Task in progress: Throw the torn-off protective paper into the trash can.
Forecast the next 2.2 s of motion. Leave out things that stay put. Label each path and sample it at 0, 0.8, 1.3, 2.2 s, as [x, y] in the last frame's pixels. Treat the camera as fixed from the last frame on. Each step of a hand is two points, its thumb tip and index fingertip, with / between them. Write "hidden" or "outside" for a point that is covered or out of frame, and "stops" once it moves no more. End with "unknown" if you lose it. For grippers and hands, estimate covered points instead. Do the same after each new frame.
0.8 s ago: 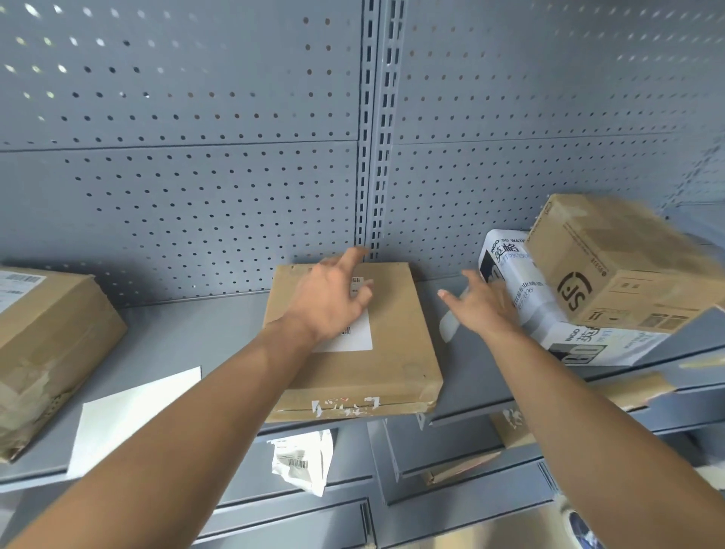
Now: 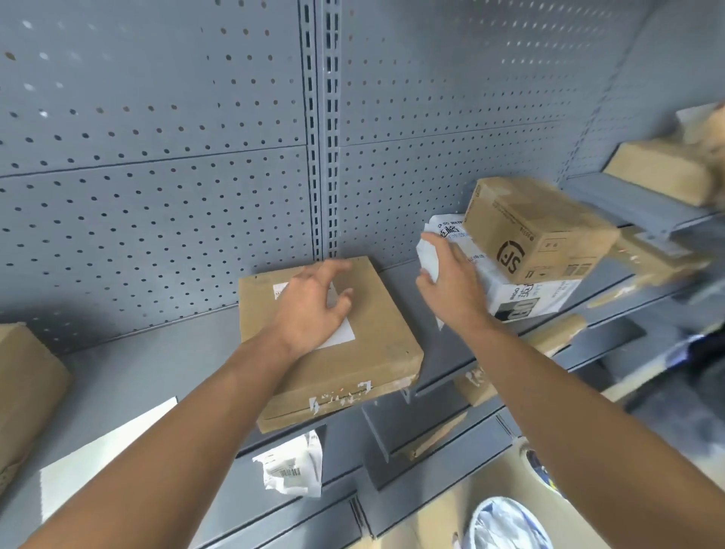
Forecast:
white label backing paper: [428, 259] [643, 382] outside outside
left hand: [347, 290]/[348, 266] [557, 398]/[572, 372] [656, 474]/[666, 454] [526, 533]/[529, 527]
right hand: [425, 274]/[425, 238] [622, 401]/[643, 377] [716, 512]/outside outside

